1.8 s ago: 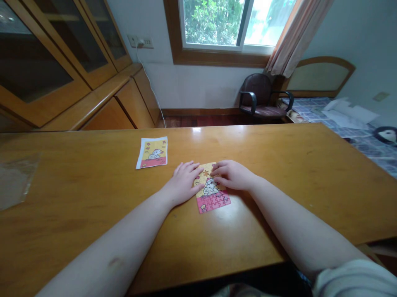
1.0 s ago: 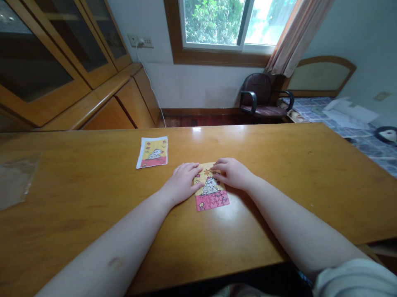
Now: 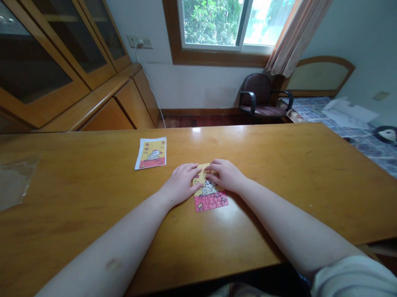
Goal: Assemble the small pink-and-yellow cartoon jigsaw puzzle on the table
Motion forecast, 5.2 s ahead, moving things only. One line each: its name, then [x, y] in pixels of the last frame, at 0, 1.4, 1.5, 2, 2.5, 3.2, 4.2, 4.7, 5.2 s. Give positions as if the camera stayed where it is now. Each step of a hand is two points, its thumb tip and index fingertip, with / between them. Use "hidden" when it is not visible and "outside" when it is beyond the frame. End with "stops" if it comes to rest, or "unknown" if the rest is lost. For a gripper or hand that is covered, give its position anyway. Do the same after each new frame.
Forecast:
pink-and-yellow cartoon jigsaw puzzle: [209, 187] [209, 188] [210, 188] [209, 187] [209, 186] [206, 174] [203, 168] stops
left hand: [202, 184]/[202, 170] [204, 185]/[205, 172] [203, 182]/[205, 170] [204, 185]/[205, 171] [208, 197]/[200, 167] [205, 187]/[199, 164] [201, 179]/[199, 162] [201, 185]/[190, 161] [205, 191]/[188, 166]
right hand: [207, 176]/[205, 172] [209, 175]/[207, 174] [211, 173]/[209, 171] [211, 175]/[209, 172] [208, 195]/[209, 165] [205, 189]/[209, 160] [204, 182]/[208, 158] [215, 186]/[222, 157] [215, 188]/[221, 161]

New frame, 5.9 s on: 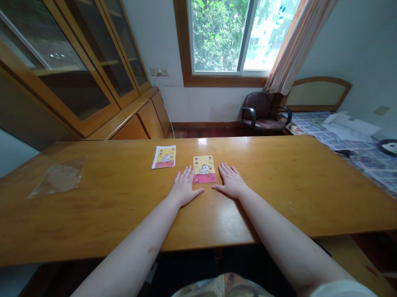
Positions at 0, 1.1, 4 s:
pink-and-yellow cartoon jigsaw puzzle: [204, 169] [214, 164] [213, 172]
left hand: [203, 188]/[195, 168] [212, 161]/[207, 153] [208, 160]/[208, 156]
right hand: [212, 186]/[219, 165] [214, 160]/[217, 152] unknown

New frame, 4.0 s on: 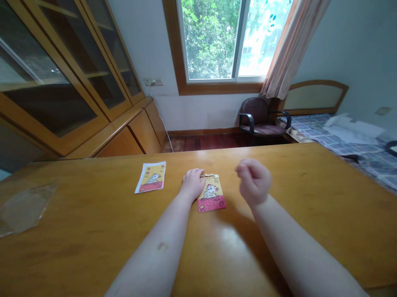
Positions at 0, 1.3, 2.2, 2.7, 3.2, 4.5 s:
left hand: [204, 178]/[204, 172] [204, 175]/[206, 175] [208, 177]/[209, 174] [210, 179]/[212, 179] stops

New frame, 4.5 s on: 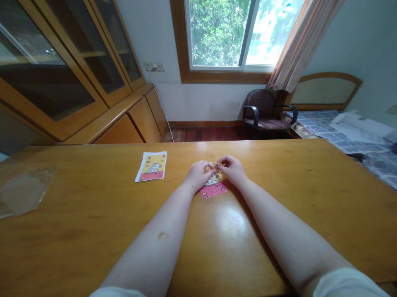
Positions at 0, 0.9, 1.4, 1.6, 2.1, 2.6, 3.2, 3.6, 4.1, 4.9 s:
pink-and-yellow cartoon jigsaw puzzle: [212, 181] [212, 182] [213, 182] [214, 184] [215, 186] stops
left hand: [214, 171]/[213, 171] [200, 165]/[201, 164] [198, 168]/[203, 162] [198, 165]/[204, 161] [200, 165]/[204, 161] [200, 164]/[204, 160] [199, 161]/[204, 160] [208, 166]/[211, 164] [210, 166]/[211, 166] [205, 166]/[207, 165]
right hand: [216, 165]/[219, 164] [220, 165]/[221, 166] [214, 171]/[211, 167] [213, 172]/[211, 168] [212, 178]/[207, 171] [213, 175]/[208, 172] [206, 184]/[205, 180] [213, 169]/[213, 170] [215, 166]/[213, 166] [217, 166]/[215, 165]

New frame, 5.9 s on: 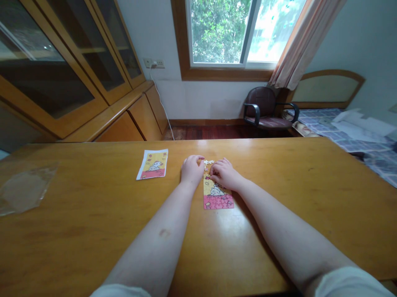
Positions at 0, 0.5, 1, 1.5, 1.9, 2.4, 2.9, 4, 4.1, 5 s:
pink-and-yellow cartoon jigsaw puzzle: [218, 191] [217, 190] [217, 191] [217, 191] [216, 181] [215, 180] [214, 181] [217, 174] stops
left hand: [202, 162]/[204, 160] [203, 163]/[208, 161] [201, 161]/[206, 160] [202, 161]/[207, 160] [212, 165]/[215, 164] [211, 165]/[212, 165] [205, 162]/[207, 162] [212, 163]/[212, 163] [212, 163]/[212, 163] [205, 163]/[207, 162]
right hand: [210, 177]/[212, 176] [213, 170]/[213, 169] [208, 186]/[209, 179] [210, 179]/[211, 178] [215, 164]/[216, 164] [218, 162]/[217, 160] [213, 170]/[213, 168] [215, 164]/[216, 165] [215, 164]/[216, 165] [217, 162]/[217, 161]

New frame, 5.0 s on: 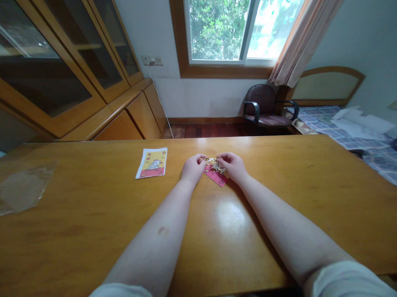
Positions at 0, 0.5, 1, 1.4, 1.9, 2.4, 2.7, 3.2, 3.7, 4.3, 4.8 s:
left hand: [205, 161]/[207, 160] [207, 160]/[210, 160] [213, 163]/[214, 159] [214, 165]/[216, 163] [215, 167]/[215, 167] [213, 165]/[212, 167] [212, 162]/[212, 163] [206, 161]/[207, 162] [205, 162]/[206, 161] [210, 168]/[210, 168] [206, 163]/[206, 165]
right hand: [217, 160]/[217, 159] [215, 162]/[214, 161] [216, 162]/[214, 158] [216, 161]/[217, 159] [216, 160]/[218, 160] [216, 160]/[219, 159] [215, 161]/[218, 158] [218, 160]/[218, 158] [212, 170]/[213, 166] [223, 157]/[222, 161] [219, 163]/[220, 161]

